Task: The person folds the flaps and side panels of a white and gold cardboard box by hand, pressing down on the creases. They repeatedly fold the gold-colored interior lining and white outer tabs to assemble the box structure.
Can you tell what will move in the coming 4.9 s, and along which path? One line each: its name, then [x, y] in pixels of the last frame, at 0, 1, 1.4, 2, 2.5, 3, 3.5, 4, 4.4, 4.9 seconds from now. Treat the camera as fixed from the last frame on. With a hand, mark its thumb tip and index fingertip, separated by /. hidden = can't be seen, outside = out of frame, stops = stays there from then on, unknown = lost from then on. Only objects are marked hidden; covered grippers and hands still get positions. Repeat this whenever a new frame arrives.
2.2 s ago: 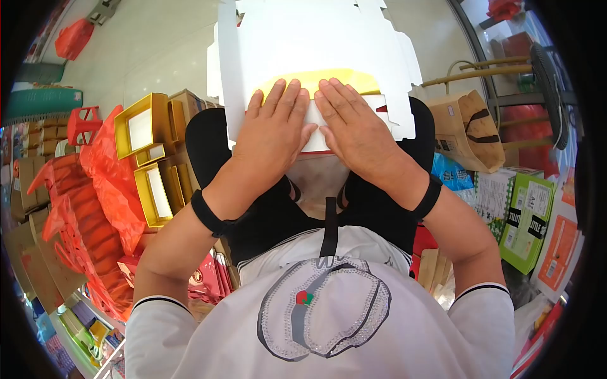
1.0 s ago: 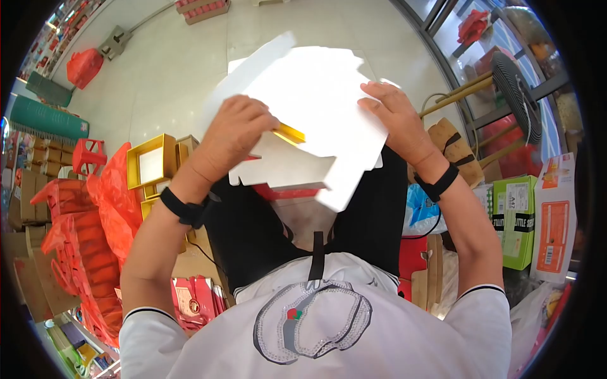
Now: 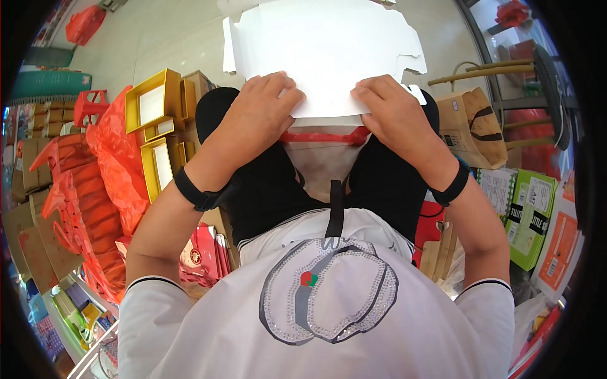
white and gold cardboard box: [324, 57] [329, 38] [326, 37] [325, 37] [329, 34] [325, 33] [328, 35] [326, 32] stops
left hand: [283, 117]/[301, 95] [300, 71]/[288, 66] [308, 66]/[291, 68] [309, 68]/[294, 60] [307, 69]/[290, 62] [307, 69]/[296, 63] [311, 77]/[312, 61] [311, 89]/[314, 63] [296, 75]/[309, 62] [293, 54]/[289, 37]
right hand: [368, 115]/[358, 93] [360, 67]/[370, 65] [356, 66]/[367, 69] [356, 64]/[364, 63] [355, 65]/[360, 63] [356, 64]/[360, 62] [356, 67]/[361, 62] [353, 85]/[351, 65] [365, 79]/[356, 65] [364, 51]/[354, 39]

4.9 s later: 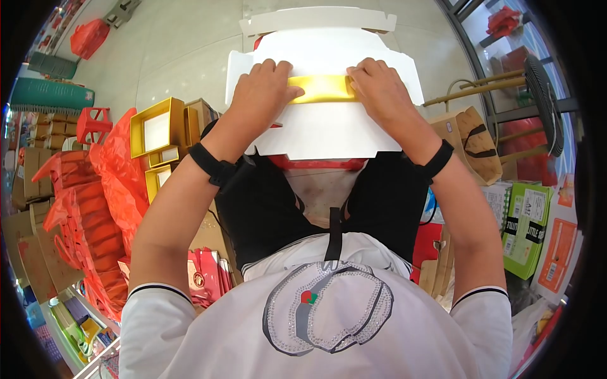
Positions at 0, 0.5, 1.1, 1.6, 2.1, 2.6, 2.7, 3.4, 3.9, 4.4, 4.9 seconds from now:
white and gold cardboard box: [324, 63] [328, 64] [327, 60] [332, 60] [324, 79] [307, 67] [308, 63] [305, 58] stops
left hand: [294, 89]/[289, 72] [302, 119]/[307, 93] [305, 105]/[302, 75] [280, 79]/[298, 74] [304, 116]/[306, 111] [291, 125]/[294, 115] [290, 115]/[288, 109] [293, 95]/[275, 99] stops
right hand: [360, 84]/[351, 72] [328, 134]/[327, 103] [364, 126]/[367, 97] [417, 109]/[408, 87] [349, 147]/[338, 136] [331, 123]/[327, 114] [329, 113]/[327, 106] [334, 93]/[344, 86] stops

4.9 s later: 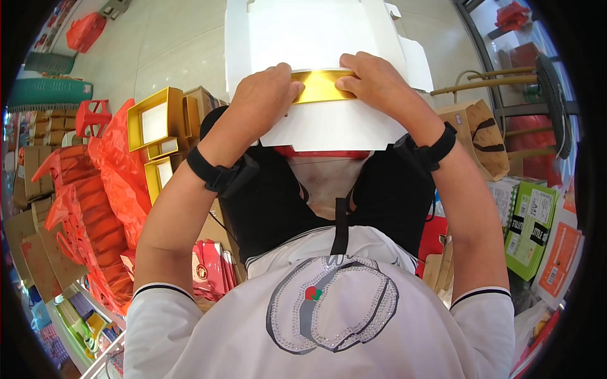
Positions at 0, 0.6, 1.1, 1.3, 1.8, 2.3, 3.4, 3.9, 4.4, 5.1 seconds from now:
white and gold cardboard box: [314, 42] [313, 38] [311, 32] [317, 36] [319, 34] [319, 37] [320, 31] [321, 40] [308, 64] [321, 81]
left hand: [300, 86]/[280, 87] [308, 102]/[308, 86] [297, 88]/[307, 76] [298, 87]/[310, 72] [303, 81]/[311, 64] [321, 121]/[316, 88] [298, 103]/[284, 82] [311, 95]/[293, 65] [282, 132]/[314, 112] [271, 100]/[278, 86]
right hand: [342, 80]/[349, 73] [346, 79]/[349, 64] [347, 85]/[336, 73] [357, 86]/[346, 79] [353, 83]/[343, 64] [343, 121]/[335, 91] [364, 119]/[356, 88] [418, 70]/[405, 61] [378, 73]/[381, 62] [381, 91]/[369, 83]

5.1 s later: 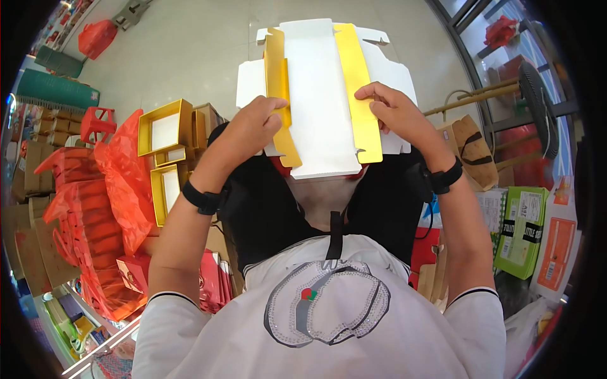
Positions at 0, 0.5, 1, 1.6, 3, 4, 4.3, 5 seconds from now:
white and gold cardboard box: [319, 99] [322, 104] [327, 84] [328, 80] [329, 83] [337, 88] [334, 83] [333, 77]
left hand: [276, 114]/[282, 103] [274, 143]/[290, 113] [309, 118]/[301, 116] [307, 111]/[310, 99] [283, 147]/[297, 130] [304, 142]/[334, 123] [315, 130]/[325, 118] [317, 115]/[311, 92]
right hand: [370, 107]/[360, 100] [374, 139]/[362, 117] [355, 108]/[363, 115] [345, 117]/[355, 118] [357, 119]/[361, 119] [369, 142]/[365, 127] [358, 134]/[363, 122] [355, 114]/[361, 121]

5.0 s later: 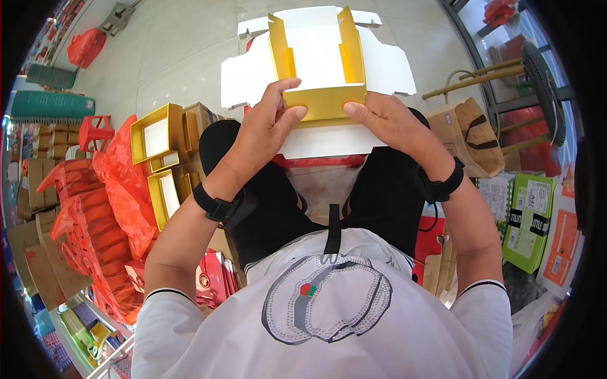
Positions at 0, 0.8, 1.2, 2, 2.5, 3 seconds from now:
white and gold cardboard box: [319, 68] [319, 72] [309, 84] [311, 93] [306, 82] [303, 77]
left hand: [304, 111]/[296, 86] [303, 131]/[302, 119] [293, 119]/[300, 90] [257, 115]/[276, 93] [285, 108]/[279, 103] [293, 103]/[287, 101]
right hand: [345, 107]/[354, 112] [349, 128]/[353, 116] [354, 133]/[357, 122] [367, 116]/[349, 95] [342, 110]/[348, 109] [335, 101]/[343, 101]

